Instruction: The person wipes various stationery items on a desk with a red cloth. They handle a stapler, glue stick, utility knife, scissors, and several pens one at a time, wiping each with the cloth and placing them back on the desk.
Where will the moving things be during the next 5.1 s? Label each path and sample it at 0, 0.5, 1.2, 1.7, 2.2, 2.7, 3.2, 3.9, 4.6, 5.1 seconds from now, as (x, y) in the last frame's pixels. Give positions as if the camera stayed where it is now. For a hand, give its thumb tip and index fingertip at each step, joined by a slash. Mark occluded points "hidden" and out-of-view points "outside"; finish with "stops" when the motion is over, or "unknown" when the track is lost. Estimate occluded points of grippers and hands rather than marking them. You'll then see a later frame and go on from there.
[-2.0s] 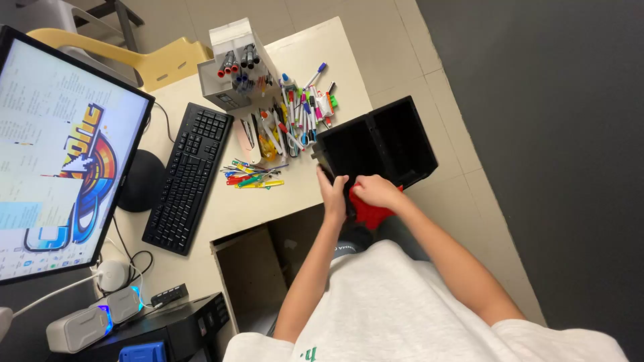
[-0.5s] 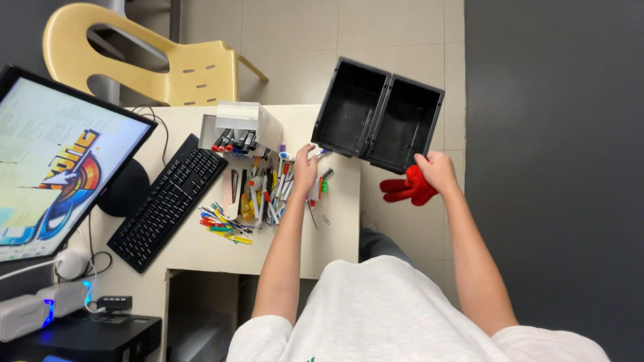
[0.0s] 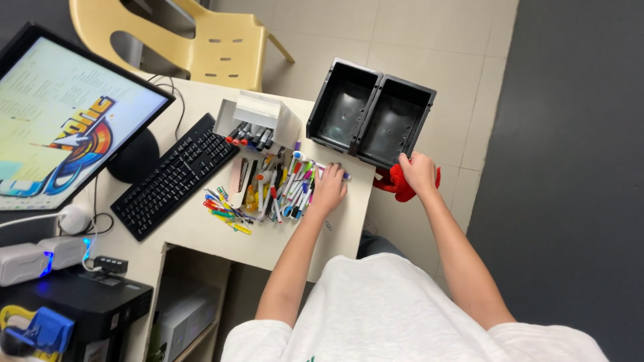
black two-compartment bin: (371, 114) (343, 111) (362, 122) stops
red cloth: (401, 183) (388, 176) (384, 204) (373, 216) (356, 235) (326, 264) (334, 268) (351, 256) (366, 244) (357, 242)
white marker with dark blue cap: (337, 172) (339, 177) (342, 182) (353, 176) (364, 170) stops
left hand: (345, 185)/(343, 170) (346, 188)/(342, 176) (350, 199)/(350, 182) (361, 222)/(369, 211) (334, 257)/(329, 244) (326, 295)/(318, 278) (313, 259)/(308, 258) (345, 264)/(343, 258) (359, 225)/(363, 215) (303, 210)/(302, 205)
right hand: (402, 154)/(411, 166) (377, 152)/(388, 160) (372, 183)/(379, 181) (372, 202)/(360, 187) (381, 222)/(378, 213) (342, 265)/(341, 255) (366, 272)/(370, 268) (375, 207)/(367, 196) (369, 223)/(347, 217) (352, 247)/(339, 228)

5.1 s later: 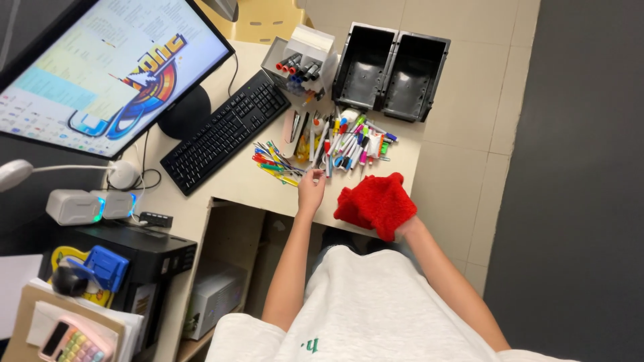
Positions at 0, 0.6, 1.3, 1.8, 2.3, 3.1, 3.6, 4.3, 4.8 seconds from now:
red cloth: (377, 204) (369, 208) (367, 200) (373, 196) (380, 201) (418, 191) (411, 188) (379, 194) (411, 184)
large pink stapler: (292, 132) (299, 125) (294, 144) (366, 168) (396, 169) (390, 195) (380, 187) (382, 162) (376, 194)
left hand: (323, 176)/(321, 172) (307, 157)/(294, 130) (292, 160)/(305, 159) (360, 179)/(375, 188) (380, 178)/(396, 190) (389, 184)/(393, 185) (380, 176)/(392, 182) (370, 155)/(384, 156) (372, 174)/(384, 188)
right hand: (371, 209)/(360, 189) (359, 207)/(360, 203) (363, 196)/(362, 189) (351, 198)/(365, 183) (361, 197)/(387, 186) (415, 179)/(414, 173) (391, 184)/(421, 173) (349, 206)/(363, 193) (401, 170)/(410, 155)

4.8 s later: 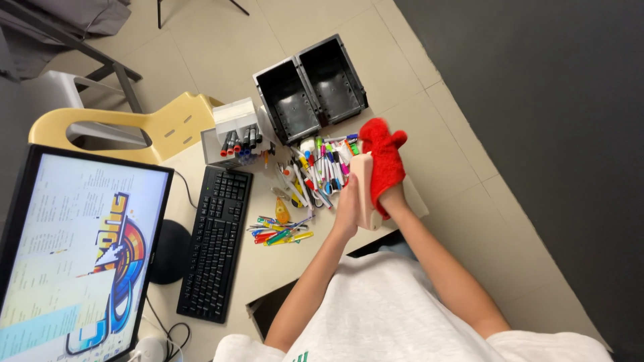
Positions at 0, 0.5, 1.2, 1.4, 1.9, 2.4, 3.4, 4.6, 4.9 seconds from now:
red cloth: (384, 161) (372, 191) (378, 192) (393, 184) (399, 163) (403, 158) (410, 149) (370, 197) (361, 208)
large pink stapler: (363, 189) (346, 176) (344, 173) (361, 181) (374, 174) (380, 178) (370, 198) (322, 242) (293, 268)
left hand: (350, 176)/(369, 180) (339, 172)/(353, 174) (330, 165)/(352, 157) (355, 173)/(360, 170) (386, 177)/(372, 171) (394, 183)/(378, 174) (353, 183)/(361, 168) (311, 247)/(307, 252) (279, 273)/(275, 282)
right hand: (367, 155)/(365, 139) (357, 195)/(365, 173) (366, 201)/(374, 178) (386, 187)/(382, 172) (381, 181)/(376, 161) (385, 168)/(378, 156) (418, 137)/(401, 125) (353, 207)/(347, 208) (333, 226)/(328, 228)

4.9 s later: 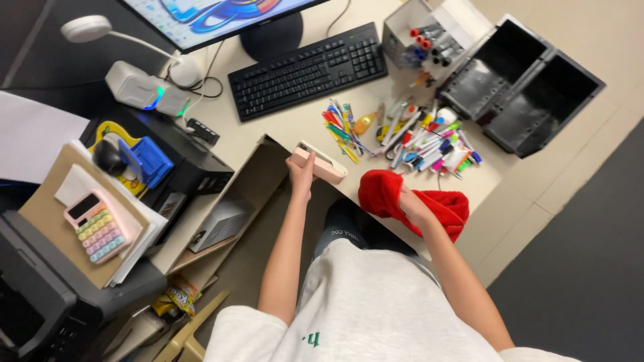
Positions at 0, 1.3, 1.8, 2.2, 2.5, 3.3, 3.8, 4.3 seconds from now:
red cloth: (415, 203) (395, 168) (414, 192) (417, 194) (421, 190) (433, 194) (442, 193) (443, 184)
large pink stapler: (319, 163) (314, 127) stops
small pale green stapler: hidden hidden hidden (394, 102) (407, 144) (434, 188) (430, 187) hidden
left hand: (313, 153)/(299, 153) (370, 125)/(374, 114) (399, 122)/(397, 104) (400, 113)/(388, 104) (396, 149)/(396, 151) (419, 196)/(422, 196) (426, 184)/(425, 199) (418, 178)/(408, 195)
right hand: (385, 184)/(377, 180) (413, 172)/(405, 159) (424, 212)/(422, 198) (430, 209)/(424, 194) (422, 188)/(416, 178) (438, 193)/(431, 185) (452, 191)/(451, 185) (422, 181)/(444, 172)

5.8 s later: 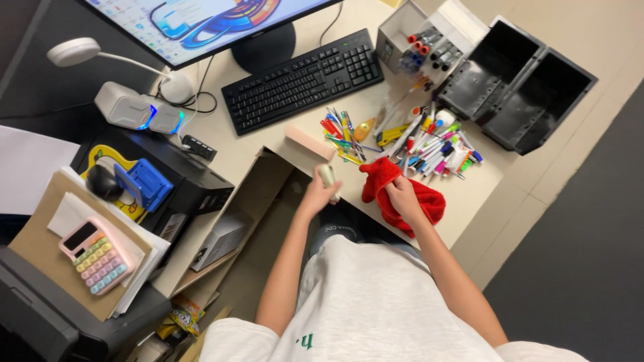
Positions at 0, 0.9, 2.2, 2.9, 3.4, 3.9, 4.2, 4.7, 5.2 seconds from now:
red cloth: (404, 196) (361, 170) (347, 156) (344, 152) (416, 188) (478, 217) (476, 217) (474, 211) (442, 210)
large pink stapler: (310, 143) (293, 124) (302, 117) stops
small pale green stapler: (328, 179) (303, 150) (311, 142) (301, 124) (305, 139) stops
white glue bottle with blue cap: (437, 150) (437, 150) (437, 150) (437, 150) (437, 150) (437, 150) (451, 147) (481, 148) (503, 189)
left hand: (343, 184)/(330, 167) (300, 142)/(290, 137) (305, 131)/(308, 127) (290, 127)/(291, 112) (369, 148)/(375, 142) (414, 158)/(412, 143) (446, 155)/(453, 139) (469, 144)/(470, 137) (504, 179)/(509, 168)
right hand: (383, 178)/(376, 176) (317, 141)/(315, 133) (338, 137)/(344, 127) (348, 144)/(354, 133) (448, 190)/(436, 165) (528, 220)/(509, 198) (526, 219)/(506, 198) (524, 208)/(503, 187) (486, 189)/(464, 176)

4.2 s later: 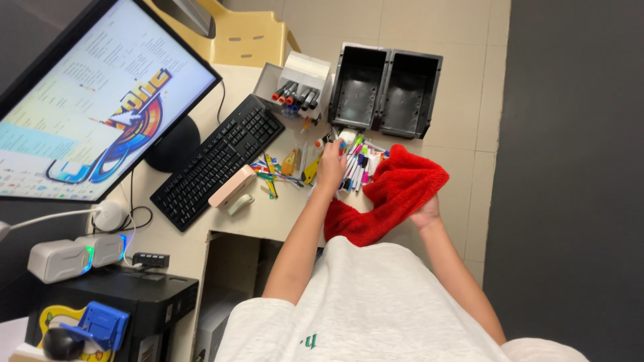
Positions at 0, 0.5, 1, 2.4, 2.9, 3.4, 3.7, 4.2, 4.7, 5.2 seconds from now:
red cloth: (392, 193) (385, 190) (360, 203) (384, 168) (373, 192) (379, 190) (379, 191) (396, 167) (381, 181) (385, 176)
white glue bottle with blue cap: (341, 148) (345, 144) (363, 173) (360, 179) (356, 192) (353, 205) (362, 202) (370, 174) stops
left hand: (346, 154)/(342, 139) (341, 143)/(339, 137) (368, 161)/(367, 151) (362, 186)/(358, 172) (362, 196)/(357, 185) (361, 211)/(359, 214) (369, 212)/(370, 196) (378, 190)/(367, 164) (373, 191)/(363, 168) (372, 187)/(366, 168)
right hand: (427, 173)/(406, 163) (418, 167)/(396, 158) (381, 168)/(362, 166) (387, 172)/(383, 153) (366, 177)/(364, 173) (367, 209)/(364, 184) (375, 190)/(369, 180) (412, 158)/(395, 150) (381, 182)/(375, 166) (388, 174)/(380, 166)

